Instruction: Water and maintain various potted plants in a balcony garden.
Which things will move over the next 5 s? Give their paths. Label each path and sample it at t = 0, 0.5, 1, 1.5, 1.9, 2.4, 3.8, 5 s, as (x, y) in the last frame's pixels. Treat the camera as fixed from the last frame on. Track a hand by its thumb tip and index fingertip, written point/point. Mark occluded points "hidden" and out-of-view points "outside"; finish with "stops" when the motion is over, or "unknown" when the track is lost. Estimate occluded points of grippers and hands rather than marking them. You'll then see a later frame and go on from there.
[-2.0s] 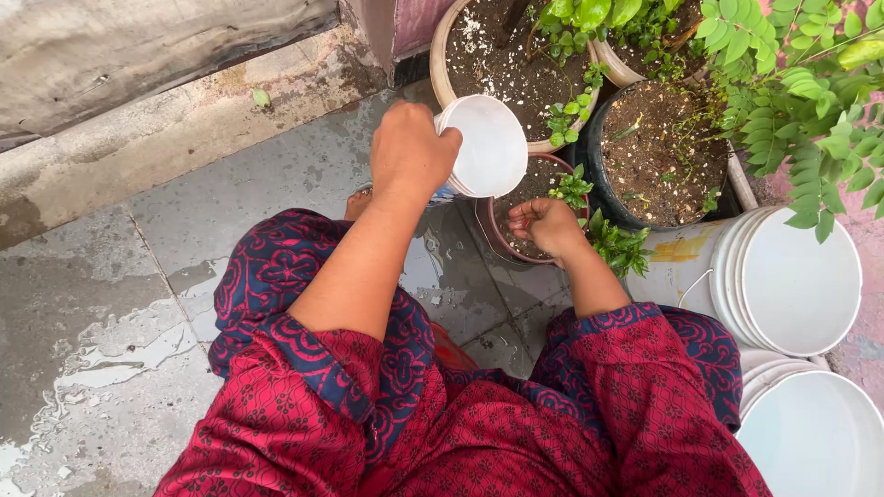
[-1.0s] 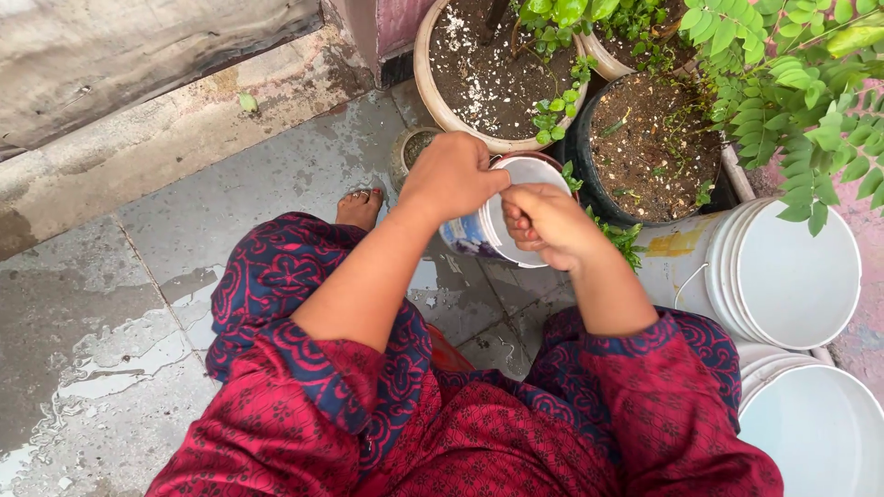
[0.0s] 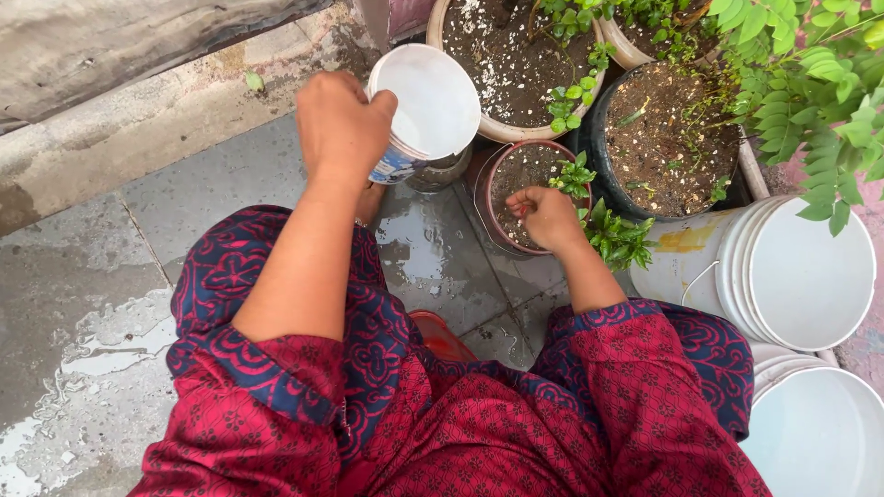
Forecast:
small white plastic tub with blue label: (416, 110) (387, 80) (402, 86) (412, 89) (414, 89) (416, 92) (493, 196) (413, 85)
left hand: (383, 98)/(361, 105) (349, 80)/(332, 99) (363, 81)/(344, 99) (375, 83)/(354, 100) (379, 83)/(356, 99) (382, 86)/(359, 102) (479, 172)/(457, 159) (388, 67)/(360, 78)
right hand: (529, 214)/(511, 204) (528, 233)/(515, 211) (522, 237)/(510, 206) (520, 238)/(503, 204) (519, 238)/(500, 207) (518, 228)/(506, 196) (510, 192)/(506, 177) (530, 235)/(515, 210)

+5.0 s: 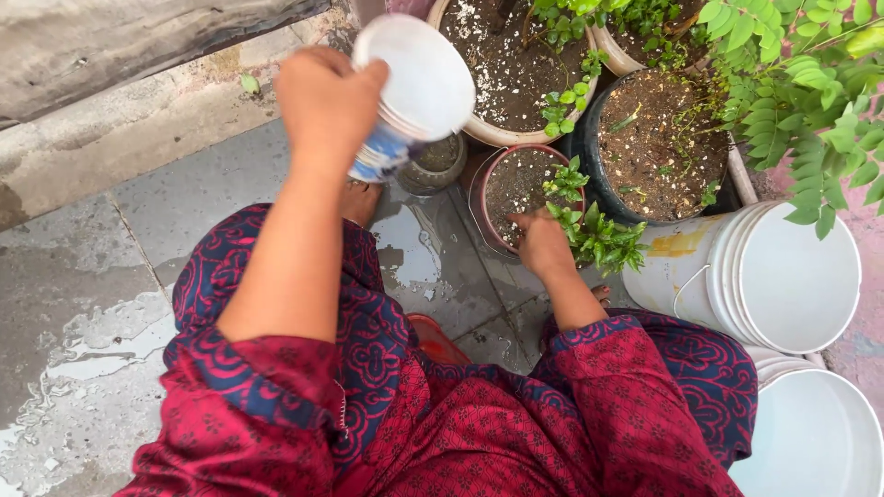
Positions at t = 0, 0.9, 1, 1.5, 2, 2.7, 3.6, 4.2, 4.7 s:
small white plastic tub with blue label: (405, 91) (363, 40) (361, 43) (362, 45) (368, 44) (365, 41) (382, 41) (391, 46) (391, 46)
left hand: (380, 73)/(353, 84) (316, 30)/(301, 63) (321, 36)/(303, 65) (322, 37)/(306, 66) (324, 37)/(308, 68) (324, 38)/(305, 70) (345, 37)/(324, 71) (357, 41)/(334, 74) (358, 43)/(332, 77)
right hand: (524, 241)/(509, 216) (452, 203)/(464, 154) (448, 199)/(463, 154) (442, 200)/(451, 152) (444, 197)/(439, 155) (437, 188)/(432, 149) (441, 195)/(444, 149) (443, 185)/(440, 164) (444, 185)/(447, 164)

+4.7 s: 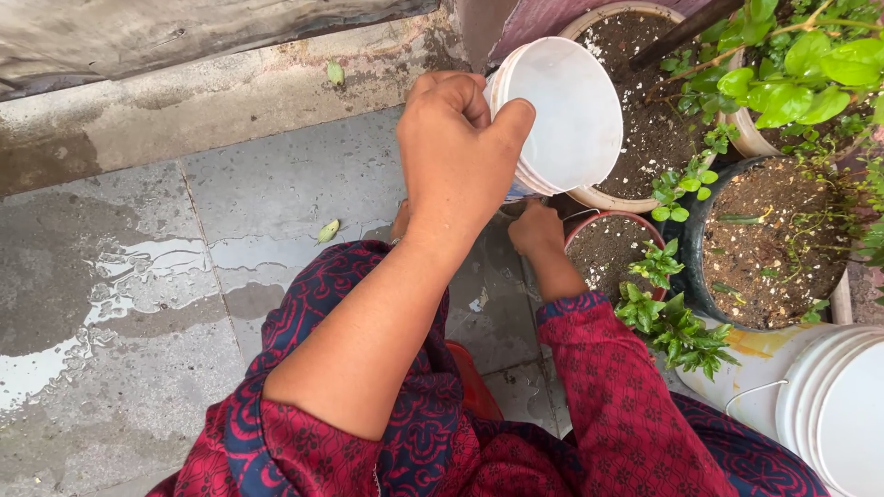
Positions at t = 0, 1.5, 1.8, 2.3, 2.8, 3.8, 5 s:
right hand: (522, 229)/(527, 206) (513, 235)/(515, 210) (515, 237)/(520, 209) (511, 235)/(523, 211) (507, 238)/(507, 232) (476, 216)/(482, 221) (483, 213)/(489, 221)

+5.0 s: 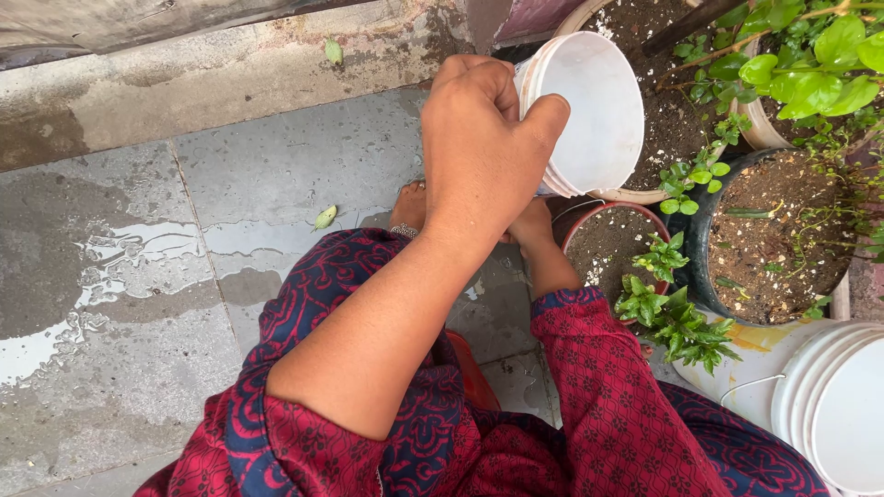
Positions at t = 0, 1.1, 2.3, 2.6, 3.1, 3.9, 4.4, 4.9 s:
small white plastic tub with blue label: (569, 117) (567, 121) (553, 122) (539, 114) (520, 96) (532, 92) (540, 100) (545, 100)
left hand: (542, 105)/(503, 133) (543, 108)/(502, 135) (553, 105)/(513, 129) (537, 89)/(499, 111) (518, 64)/(478, 91) (528, 74)/(490, 96) (528, 87)/(492, 108) (532, 87)/(494, 109)
right hand: (490, 204)/(495, 212) (512, 228)/(521, 210) (562, 200)/(563, 200) (688, 166)/(678, 180) (627, 158)/(644, 141) (546, 211)/(554, 195) (540, 209)/(545, 210) (542, 206)/(548, 181)

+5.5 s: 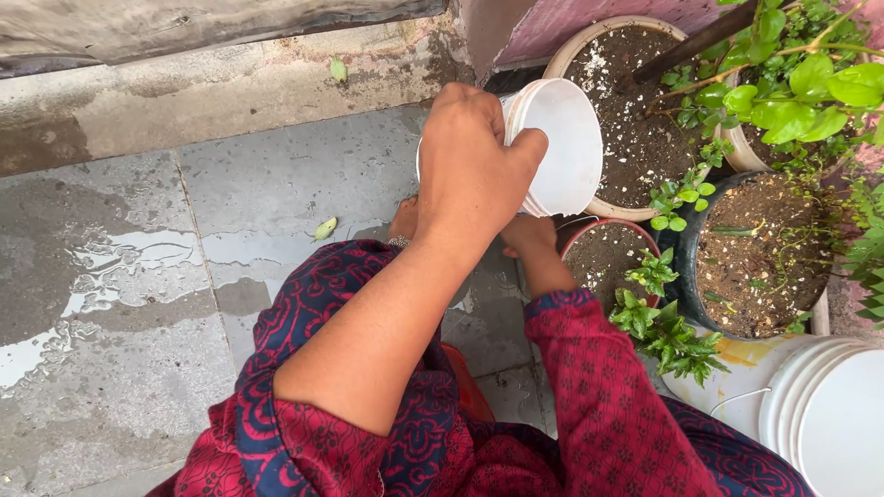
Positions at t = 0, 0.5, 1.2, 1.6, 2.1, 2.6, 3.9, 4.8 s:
left hand: (527, 135)/(493, 152) (526, 136)/(492, 153) (533, 134)/(501, 144) (530, 133)/(496, 143) (528, 135)/(497, 145) (527, 132)/(496, 139) (527, 136)/(497, 142) (523, 120)/(493, 125)
right hand: (490, 209)/(511, 219) (522, 216)/(526, 189) (499, 250)/(506, 224) (518, 242)/(515, 226) (484, 227)/(486, 232) (500, 216)/(505, 213) (493, 229)/(504, 245) (608, 188)/(608, 197)

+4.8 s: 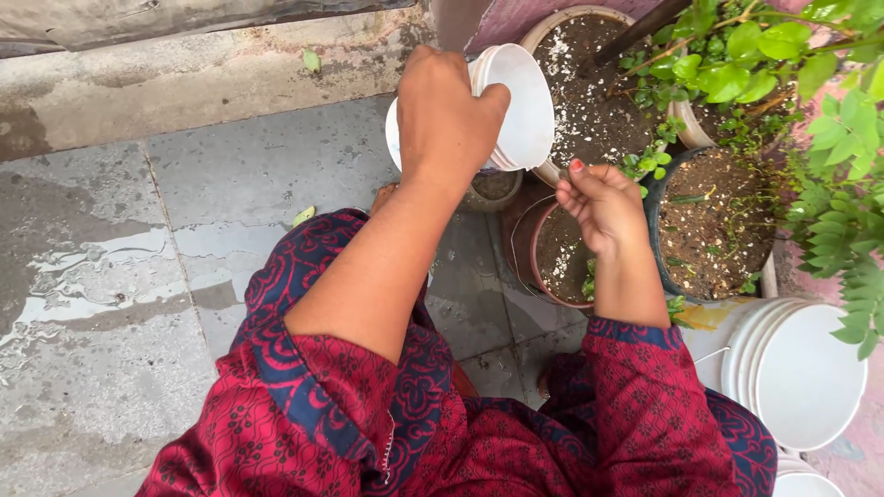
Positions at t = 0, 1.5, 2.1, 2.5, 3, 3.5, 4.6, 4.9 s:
small white plastic tub with blue label: (489, 116) (477, 123) (597, 319) (623, 339) (618, 333) (640, 287) (647, 275) (648, 275)
left hand: (493, 90)/(466, 96) (481, 100)/(457, 92) (603, 308)/(595, 288) (626, 321)/(614, 302) (618, 318)/(604, 295) (632, 270)/(605, 256) (635, 252)/(615, 235) (637, 252)/(619, 235)
right hand: (578, 162)/(579, 172) (501, 213)/(504, 200) (530, 280)/(531, 259) (545, 306)/(541, 284) (542, 301)/(541, 286) (629, 281)/(629, 269) (738, 250)/(734, 266) (755, 246)/(746, 259)

